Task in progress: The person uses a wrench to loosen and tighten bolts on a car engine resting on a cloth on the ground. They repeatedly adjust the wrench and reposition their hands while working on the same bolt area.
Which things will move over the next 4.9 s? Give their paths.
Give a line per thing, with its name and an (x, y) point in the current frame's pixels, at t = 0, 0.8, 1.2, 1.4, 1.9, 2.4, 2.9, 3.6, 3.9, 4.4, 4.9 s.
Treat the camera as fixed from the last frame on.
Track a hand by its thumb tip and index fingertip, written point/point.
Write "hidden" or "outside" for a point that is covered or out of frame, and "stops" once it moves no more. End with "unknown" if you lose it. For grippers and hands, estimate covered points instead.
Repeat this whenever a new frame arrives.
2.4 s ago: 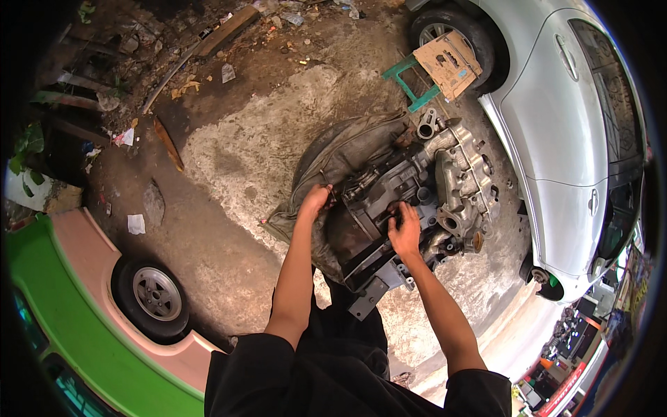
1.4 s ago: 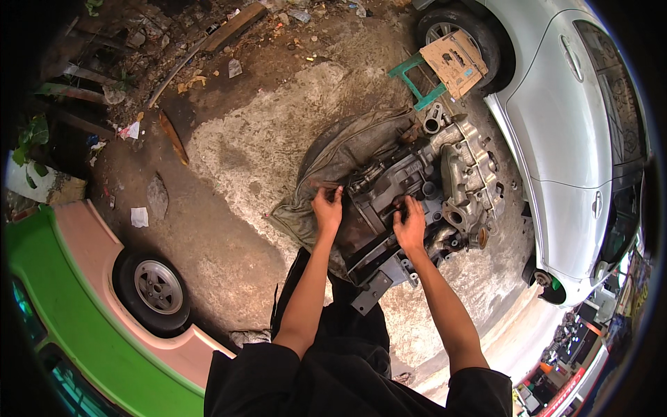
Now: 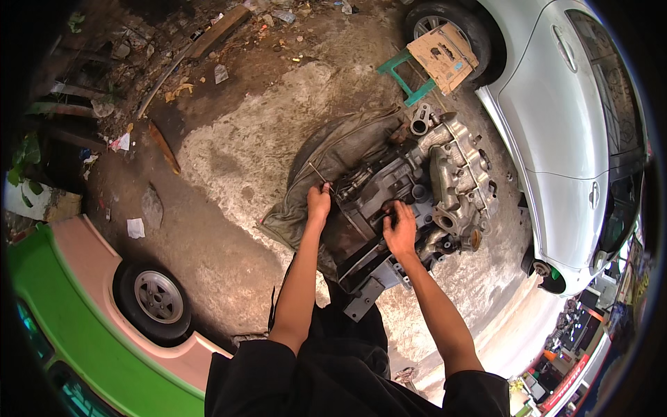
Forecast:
small metal wrench: (319, 174) (322, 179) (315, 181) (314, 187) (321, 196) (329, 207) (328, 207) (333, 214) (333, 213) (322, 202) (323, 186)
left hand: (323, 183)/(325, 185) (327, 179)/(331, 187) (325, 185)/(327, 188) (326, 189)/(322, 188) (327, 196)/(326, 193) (334, 203)/(327, 198) (333, 202)/(329, 199) (337, 212)/(322, 199) (335, 213)/(322, 197) (331, 201)/(327, 198) (324, 182)/(326, 187)

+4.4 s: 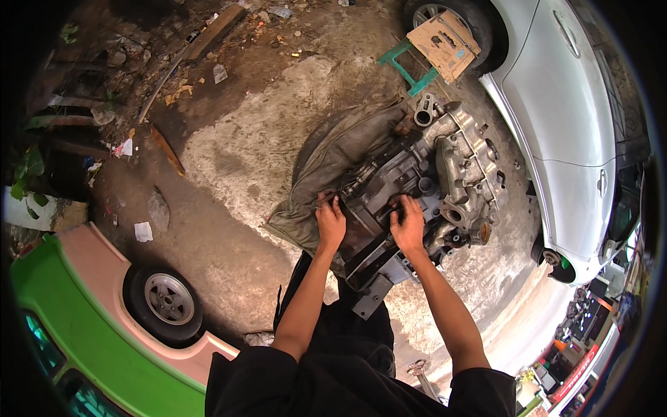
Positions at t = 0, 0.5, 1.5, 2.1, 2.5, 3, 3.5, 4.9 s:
small metal wrench: (327, 198) (328, 182) (317, 187) (325, 197) (331, 200) (325, 175) (328, 171) (330, 206)
left hand: (336, 197)/(333, 194) (329, 177)/(331, 182) (330, 184)/(326, 186) (337, 190)/(333, 193) (339, 197)/(335, 194) (333, 184)/(332, 181) (332, 180)/(334, 180) (331, 202)/(338, 203)

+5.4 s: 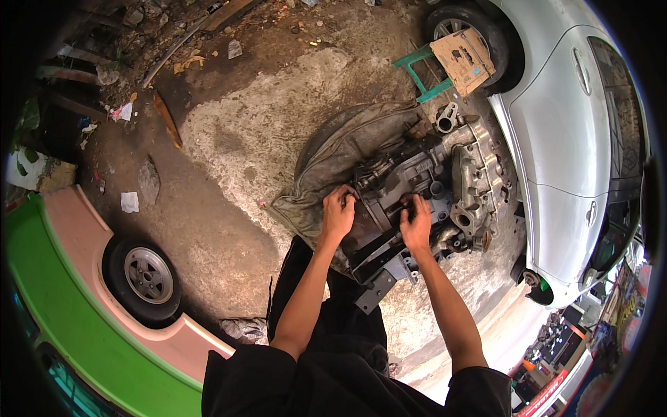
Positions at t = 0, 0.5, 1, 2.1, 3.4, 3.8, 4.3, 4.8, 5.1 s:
small metal wrench: (344, 198) (345, 192) (344, 189) (342, 176) (349, 170) (352, 168) (334, 173) (346, 180) (404, 231)
left hand: (349, 194)/(351, 196) (350, 193)/(349, 189) (349, 190)/(346, 181) (345, 172)/(349, 175) (350, 181)/(348, 186) (348, 176)/(347, 186) (333, 180)/(337, 193) (345, 192)/(344, 207) (398, 244)/(385, 253)
right hand: (404, 211)/(406, 202) (403, 212)/(406, 202) (403, 213)/(406, 203) (403, 213)/(405, 203) (405, 211)/(408, 202) (404, 211)/(408, 202) (404, 211)/(406, 202) (400, 211)/(404, 198) (417, 261)/(420, 250)

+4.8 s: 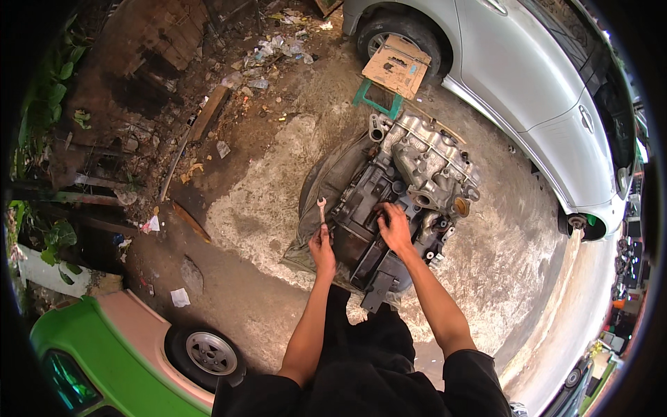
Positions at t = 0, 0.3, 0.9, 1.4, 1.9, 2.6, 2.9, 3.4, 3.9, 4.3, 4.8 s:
small metal wrench: (322, 215) (376, 233) (472, 291) (503, 238) (514, 155) (481, 85) (456, 72) (423, 68) (429, 71) (428, 62) (475, 89)
small dark bolt: hidden hidden (473, 307) (501, 255) (512, 166) (469, 88) (429, 67) (390, 66) (389, 70) hidden hidden
left hand: (323, 223)/(331, 236) (375, 244)/(372, 257) (473, 296)/(462, 302) (503, 251)/(499, 250) (516, 166)/(509, 163) (475, 85)/(470, 86) (434, 64)/(430, 66) (393, 66)/(391, 66) (390, 70)/(388, 68) (423, 56)/(422, 58) (473, 96)/(469, 95)
right hand: (381, 221)/(380, 210) (405, 253)/(403, 244) (473, 307)/(475, 302) (503, 255)/(505, 253) (525, 159)/(518, 157) (478, 77)/(475, 82) (453, 68)/(449, 73) (422, 67)/(419, 72) (427, 70)/(424, 74) (432, 65)/(428, 67) (477, 80)/(475, 81)

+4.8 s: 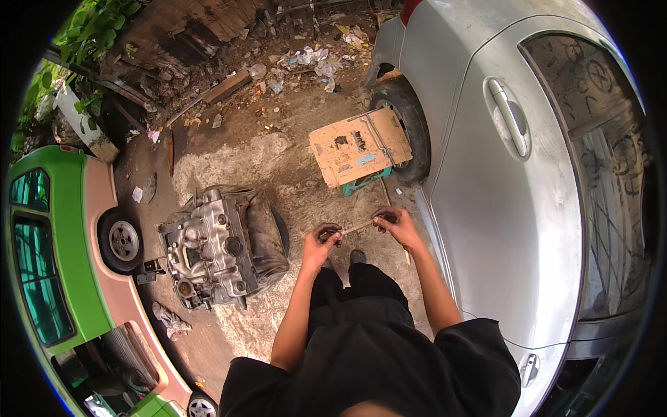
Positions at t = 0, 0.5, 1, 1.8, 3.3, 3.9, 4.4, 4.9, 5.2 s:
small metal wrench: (356, 227) (282, 300) (208, 336) (146, 299) (181, 223) (189, 227) (184, 230) stops
left hand: (339, 233)/(340, 229) (283, 307)/(285, 304) (209, 342)/(210, 335) (146, 301)/(147, 297) (175, 226)/(186, 221) (180, 228)/(195, 225) (180, 233)/(193, 230) (180, 235)/(194, 229) (174, 234)/(189, 231)
right hand: (373, 219)/(372, 219) (282, 294)/(285, 292) (230, 321)/(233, 324) (160, 280)/(160, 281) (184, 252)/(192, 239) stops

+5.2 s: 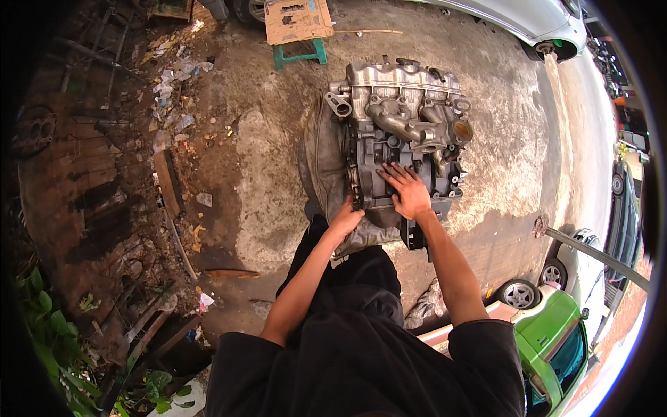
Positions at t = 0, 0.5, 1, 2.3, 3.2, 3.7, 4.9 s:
small metal wrench: (353, 202) hidden hidden (325, 172) (316, 178) (323, 176) (329, 179)
left hand: (361, 211)/(355, 193) (375, 204)/(360, 207) (366, 194)/(354, 204) (324, 173)/(325, 181) (322, 175)/(321, 184) (324, 173)/(323, 181) (331, 177)/(319, 169)

